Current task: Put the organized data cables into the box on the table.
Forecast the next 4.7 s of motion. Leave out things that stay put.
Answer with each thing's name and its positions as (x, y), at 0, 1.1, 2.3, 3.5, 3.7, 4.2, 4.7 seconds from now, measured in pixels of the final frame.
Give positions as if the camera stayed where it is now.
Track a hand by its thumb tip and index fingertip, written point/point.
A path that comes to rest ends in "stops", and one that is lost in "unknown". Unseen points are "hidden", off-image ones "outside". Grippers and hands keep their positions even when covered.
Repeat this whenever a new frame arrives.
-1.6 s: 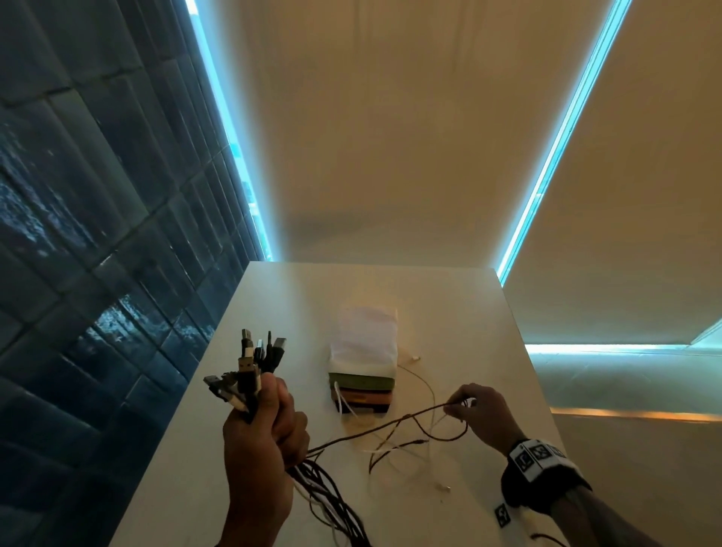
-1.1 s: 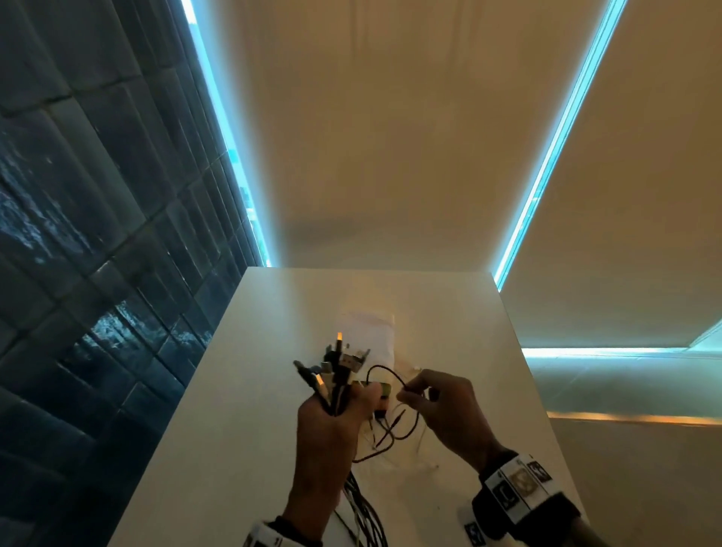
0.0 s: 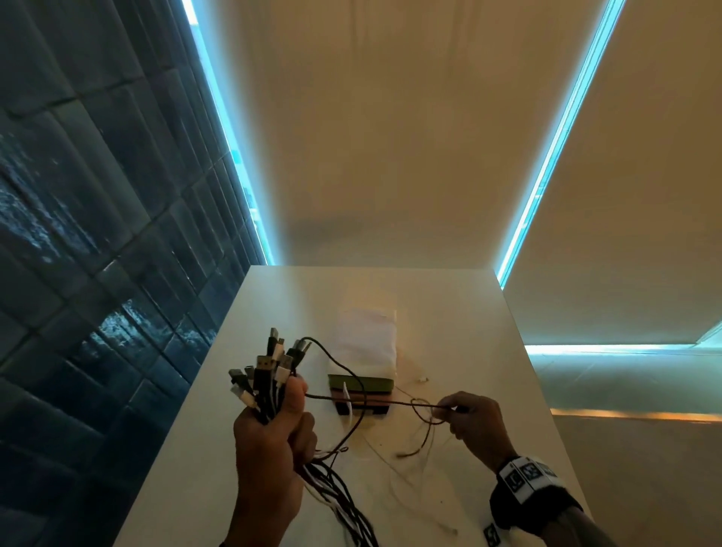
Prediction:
bundle of black and white data cables: (282, 412) (351, 406) (311, 415) (325, 414) (324, 418) (290, 415) (293, 402)
left hand: (295, 383)/(306, 388) (375, 381)/(374, 403) (324, 392)/(320, 429) (332, 384)/(334, 421) (336, 384)/(335, 421) (292, 372)/(298, 409) (295, 350)/(299, 398)
right hand: (437, 414)/(440, 414) (388, 403)/(384, 408) (394, 457)/(384, 438) (458, 498)/(447, 421) (322, 500)/(317, 469) (357, 531)/outside (417, 426)/(413, 427)

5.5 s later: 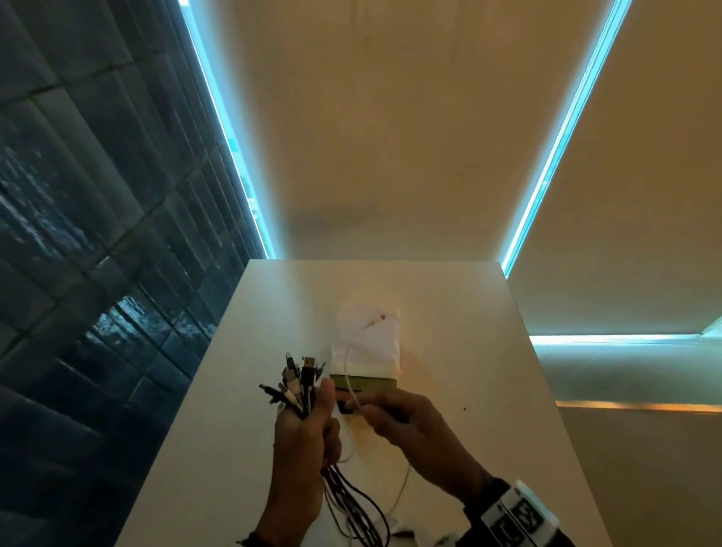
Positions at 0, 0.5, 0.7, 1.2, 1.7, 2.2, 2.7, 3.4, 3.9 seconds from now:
bundle of black and white data cables: (314, 426) (326, 430) (314, 434) (315, 424) (288, 367) (376, 380) (319, 319) (327, 355) (302, 365)
left hand: (331, 383)/(328, 412) (332, 394)/(337, 431) (319, 392)/(321, 431) (319, 380)/(333, 432) (242, 262)/(242, 307) (394, 299)/(357, 322) (326, 225)/(289, 245) (307, 278)/(277, 303) (301, 281)/(273, 303)
right hand: (366, 409)/(351, 408) (359, 464)/(356, 481) (358, 483)/(357, 499) (321, 499)/(325, 424) (411, 482)/(441, 512) (522, 537)/(498, 416) (395, 443)/(436, 473) (504, 451)/(513, 430) (362, 421)/(384, 449)

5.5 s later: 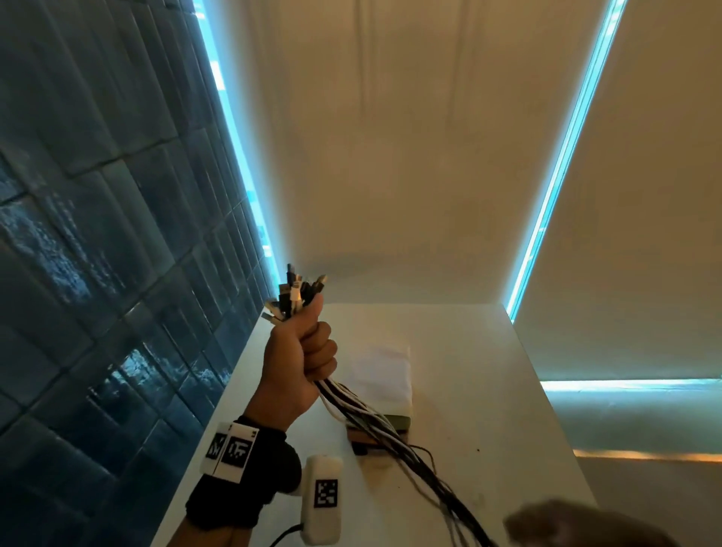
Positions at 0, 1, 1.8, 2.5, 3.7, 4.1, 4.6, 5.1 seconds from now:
bundle of black and white data cables: (327, 383) (346, 430) (392, 451) (390, 434) (349, 425) (345, 408) (350, 411) (344, 408)
left hand: (320, 302)/(295, 328) (363, 364)/(333, 389) (414, 410)/(426, 423) (408, 420)/(403, 435) (361, 422)/(332, 434) (347, 389)/(341, 417) (344, 369)/(365, 400) (361, 371)/(366, 386)
right hand: outside/(655, 370) (407, 435)/(433, 472) (412, 388)/(440, 418) (411, 377)/(439, 412) (407, 452)/(396, 453) (437, 371)/(426, 410) (356, 417)/(360, 447) (347, 435)/(357, 451)

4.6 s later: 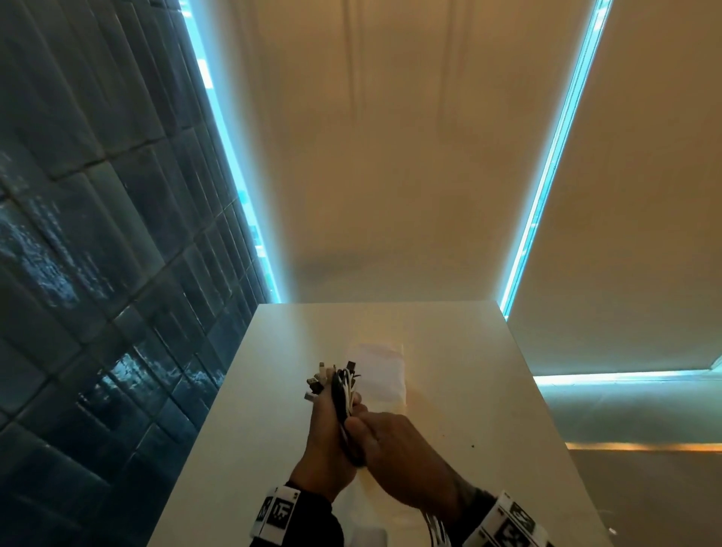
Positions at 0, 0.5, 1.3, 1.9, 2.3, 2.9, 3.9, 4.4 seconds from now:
bundle of black and white data cables: (342, 412) (336, 409) (325, 411) (318, 413) (335, 446) (355, 450) (328, 424) (324, 431)
left hand: (336, 369)/(357, 399) (353, 371)/(358, 386) (337, 342)/(321, 374) (341, 357)/(327, 380) (363, 405)/(354, 433) (395, 472)/(390, 439) (353, 421)/(324, 430) (351, 443)/(348, 443)
right hand: (348, 418)/(352, 447) (339, 435)/(350, 451) (478, 544)/(461, 488) (338, 515)/(373, 521) (407, 489)/(409, 484) (369, 417)/(367, 406) (482, 472)/(478, 420) (375, 449)/(379, 449)

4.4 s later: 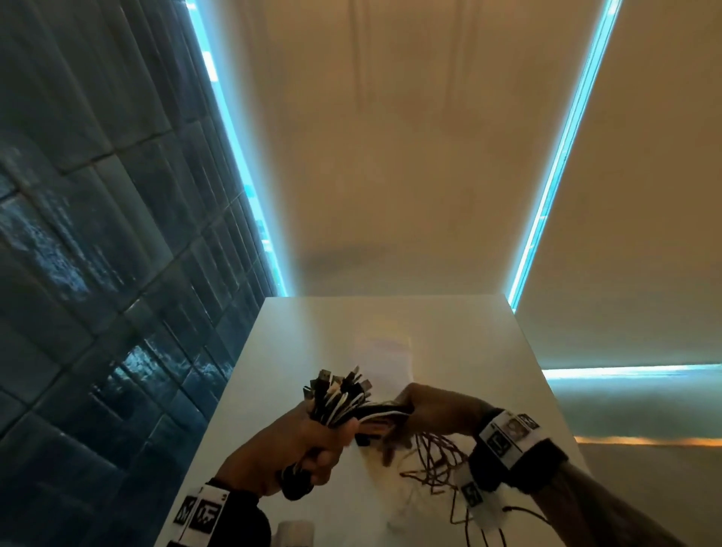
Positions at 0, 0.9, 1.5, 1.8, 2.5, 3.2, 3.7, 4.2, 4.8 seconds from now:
bundle of black and white data cables: (333, 423) (336, 423) (335, 411) (318, 410) (319, 408) (356, 436) (369, 442) (374, 450) (374, 457)
left hand: (360, 435)/(357, 434) (337, 368)/(373, 395) (352, 379)/(355, 392) (324, 361)/(319, 370) (335, 355)/(326, 377) (382, 424)/(365, 427) (392, 449)/(402, 438) (416, 462)/(414, 440) (412, 475)/(414, 463)
right hand: (383, 441)/(388, 440) (337, 414)/(346, 451) (336, 439)/(347, 462) (389, 534)/(396, 542) (335, 519)/(352, 526) (417, 391)/(439, 405) (389, 384)/(399, 400) (395, 405)/(410, 412) (423, 428)/(432, 425)

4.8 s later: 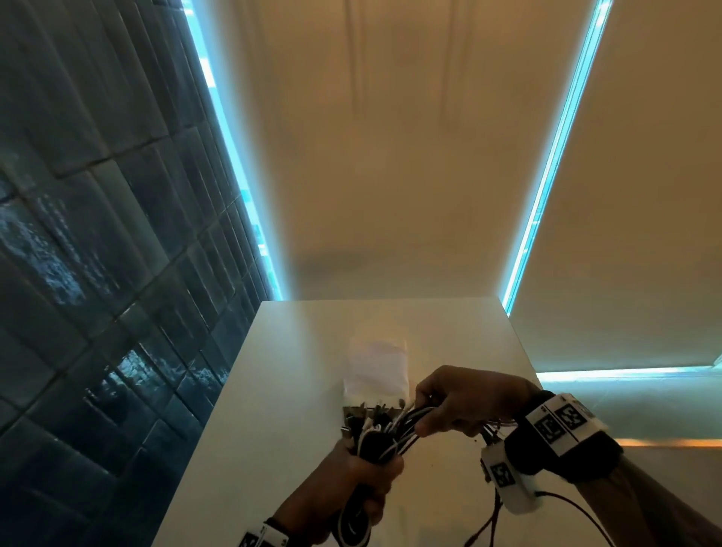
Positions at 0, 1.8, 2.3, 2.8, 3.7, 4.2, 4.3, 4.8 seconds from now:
bundle of black and white data cables: (370, 457) (344, 446) (341, 433) (335, 429) (329, 433) (334, 415) (331, 414) (335, 449)
left hand: (408, 474)/(409, 462) (349, 398)/(368, 422) (358, 399)/(381, 408) (360, 405)/(366, 411) (353, 410)/(353, 414) (365, 399)/(347, 414) (362, 399)/(347, 410) (366, 439)/(356, 434)
right hand: (418, 428)/(427, 425) (345, 419)/(334, 399) (353, 440)/(356, 418) (361, 456)/(376, 431) (363, 489)/(366, 479) (354, 487)/(353, 470) (345, 509)/(347, 496) (390, 476)/(393, 466)

